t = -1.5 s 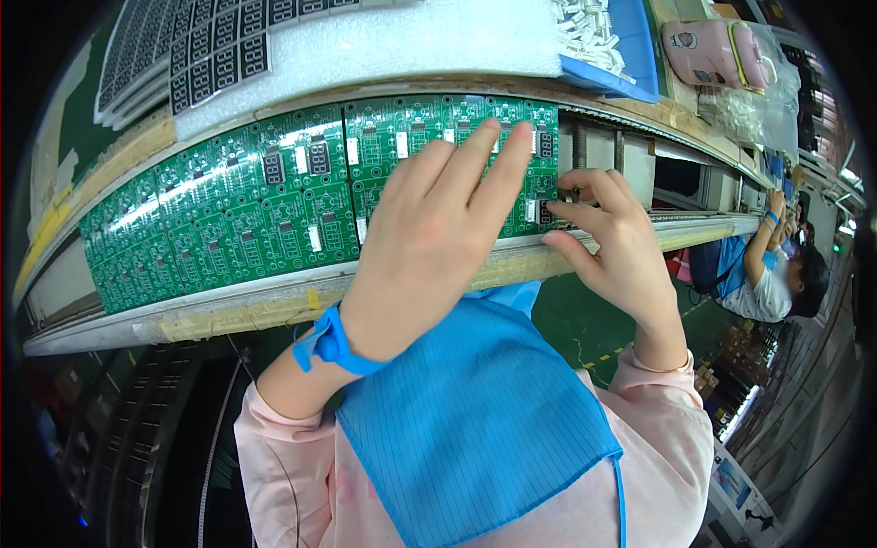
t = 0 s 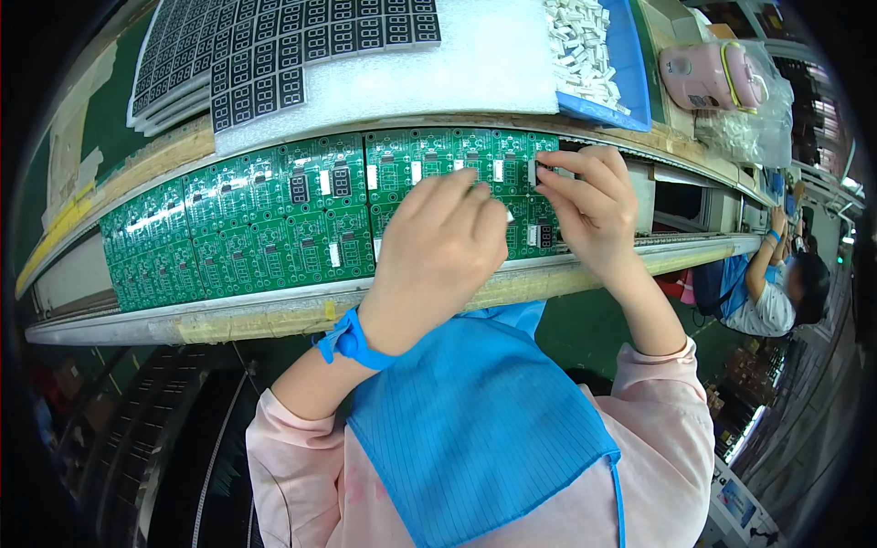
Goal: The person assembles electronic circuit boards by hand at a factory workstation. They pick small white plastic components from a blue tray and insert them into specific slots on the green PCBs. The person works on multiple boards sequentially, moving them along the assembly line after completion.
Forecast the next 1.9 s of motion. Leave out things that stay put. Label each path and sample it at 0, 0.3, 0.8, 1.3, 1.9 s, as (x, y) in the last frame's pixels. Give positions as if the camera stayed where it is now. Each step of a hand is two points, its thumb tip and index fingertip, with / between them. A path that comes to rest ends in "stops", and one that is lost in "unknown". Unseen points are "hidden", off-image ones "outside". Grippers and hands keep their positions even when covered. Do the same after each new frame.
black seven-segment display: (541, 171) (513, 173) (513, 172) (514, 173) (552, 174)
left hand: (487, 224)/(488, 210) (490, 232)/(490, 216) (491, 233)/(490, 218) (493, 235)/(491, 219) (502, 247)/(518, 218)
right hand: (543, 187)/(543, 173) (521, 189)/(519, 176) (524, 188)/(522, 176) (527, 187)/(523, 175) (518, 261)/(510, 202)

